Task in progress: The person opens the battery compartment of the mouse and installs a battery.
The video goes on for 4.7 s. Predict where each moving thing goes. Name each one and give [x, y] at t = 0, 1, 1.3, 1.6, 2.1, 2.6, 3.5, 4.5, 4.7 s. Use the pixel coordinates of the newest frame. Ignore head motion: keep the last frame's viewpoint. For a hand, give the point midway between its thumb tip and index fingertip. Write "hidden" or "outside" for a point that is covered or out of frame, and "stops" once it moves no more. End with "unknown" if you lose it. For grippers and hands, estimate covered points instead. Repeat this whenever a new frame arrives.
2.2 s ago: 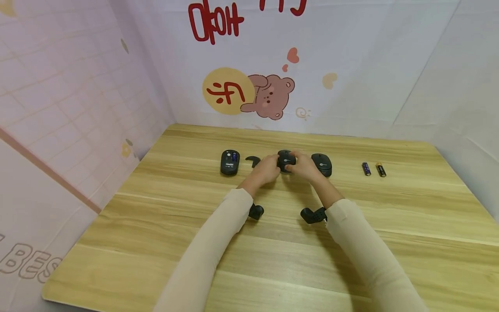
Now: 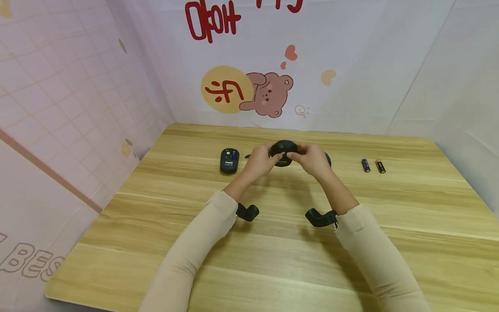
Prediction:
black wireless mouse: [284, 153] [284, 157] [284, 158] [283, 162] [283, 167] stops
left hand: [283, 149] [283, 150] [284, 152] [283, 157] [282, 161] stops

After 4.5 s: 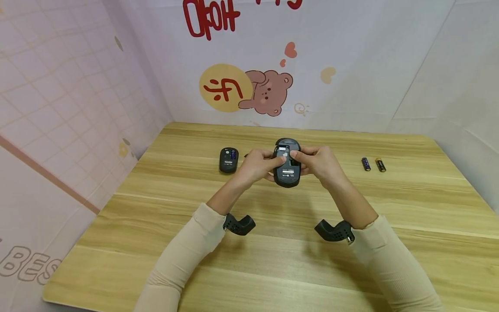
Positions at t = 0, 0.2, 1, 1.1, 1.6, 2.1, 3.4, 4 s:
black wireless mouse: [287, 166] [287, 165] [289, 167] [289, 167] [289, 169] [289, 171] [279, 162] [270, 149]
black curved battery cover: [292, 144] [293, 144] [294, 142] [295, 142] [297, 140] [297, 140] [309, 128] [297, 142]
left hand: [286, 160] [286, 160] [287, 161] [287, 162] [287, 163] [287, 165] [277, 156] [267, 144]
right hand: [292, 152] [292, 152] [293, 151] [294, 151] [295, 151] [295, 150] [306, 140] [296, 150]

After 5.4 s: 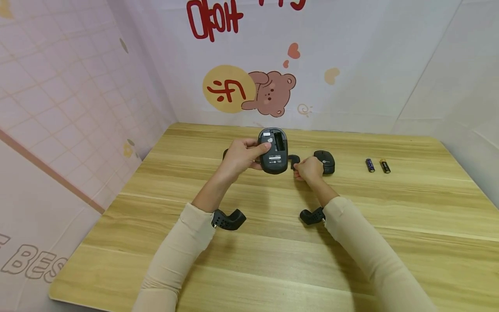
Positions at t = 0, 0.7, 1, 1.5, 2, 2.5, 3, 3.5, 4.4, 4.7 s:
black wireless mouse: [273, 151] [273, 152] [274, 153] [274, 152] [277, 157] stops
left hand: [271, 145] [270, 146] [271, 147] [272, 147] [276, 152] stops
right hand: [296, 167] [296, 169] [298, 169] [297, 162] [332, 142] [363, 154] [376, 164] [375, 163] [372, 160] [370, 159]

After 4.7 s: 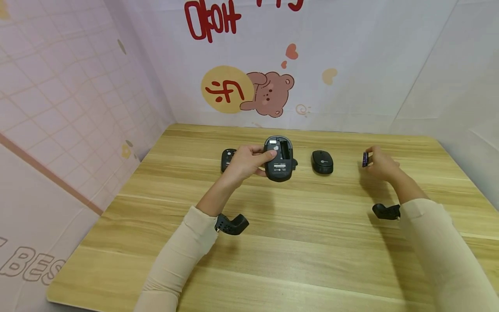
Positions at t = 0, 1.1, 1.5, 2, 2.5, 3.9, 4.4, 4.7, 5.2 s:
blue AA battery: [365, 159] [340, 152] [333, 154] [324, 156] [317, 153] [299, 144] [292, 144] [291, 147] [293, 150]
right hand: [368, 159] [341, 151] [333, 153] [325, 153] [317, 150] [300, 139] [293, 140] [293, 142] [293, 145]

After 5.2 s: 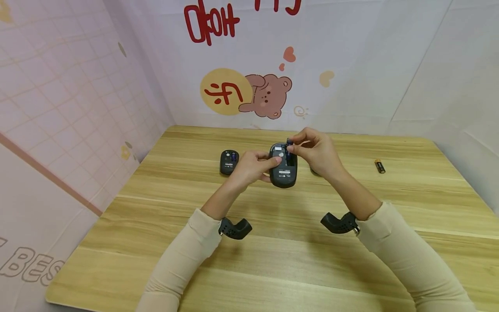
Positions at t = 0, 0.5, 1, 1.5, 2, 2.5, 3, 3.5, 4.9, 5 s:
black wireless mouse: [283, 165] [283, 166] [283, 167] [283, 167] [283, 166] [283, 165] [284, 165] [284, 165] [270, 162] [269, 162]
blue AA battery: [290, 150] [290, 152] [289, 154] [289, 156] [290, 157] [291, 156] [291, 157] [291, 157] [275, 156] [274, 156]
left hand: [282, 160] [281, 161] [281, 161] [281, 161] [282, 160] [282, 159] [283, 159] [283, 160] [268, 158] [267, 157]
right hand: [291, 145] [290, 147] [289, 149] [289, 149] [289, 153] [289, 152] [290, 153] [290, 154] [320, 145] [321, 146]

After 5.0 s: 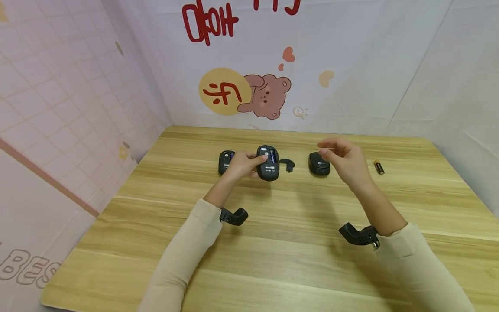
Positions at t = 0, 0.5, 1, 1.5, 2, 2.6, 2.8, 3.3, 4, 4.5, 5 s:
left hand: [266, 158] [264, 158] [268, 159] [266, 162] [265, 165] [265, 165] [267, 160] [288, 159] [314, 163] [318, 167] [314, 165]
right hand: [321, 147] [325, 153] [326, 154] [326, 156] [327, 157] [330, 157] [333, 155] [326, 157] [322, 163] stops

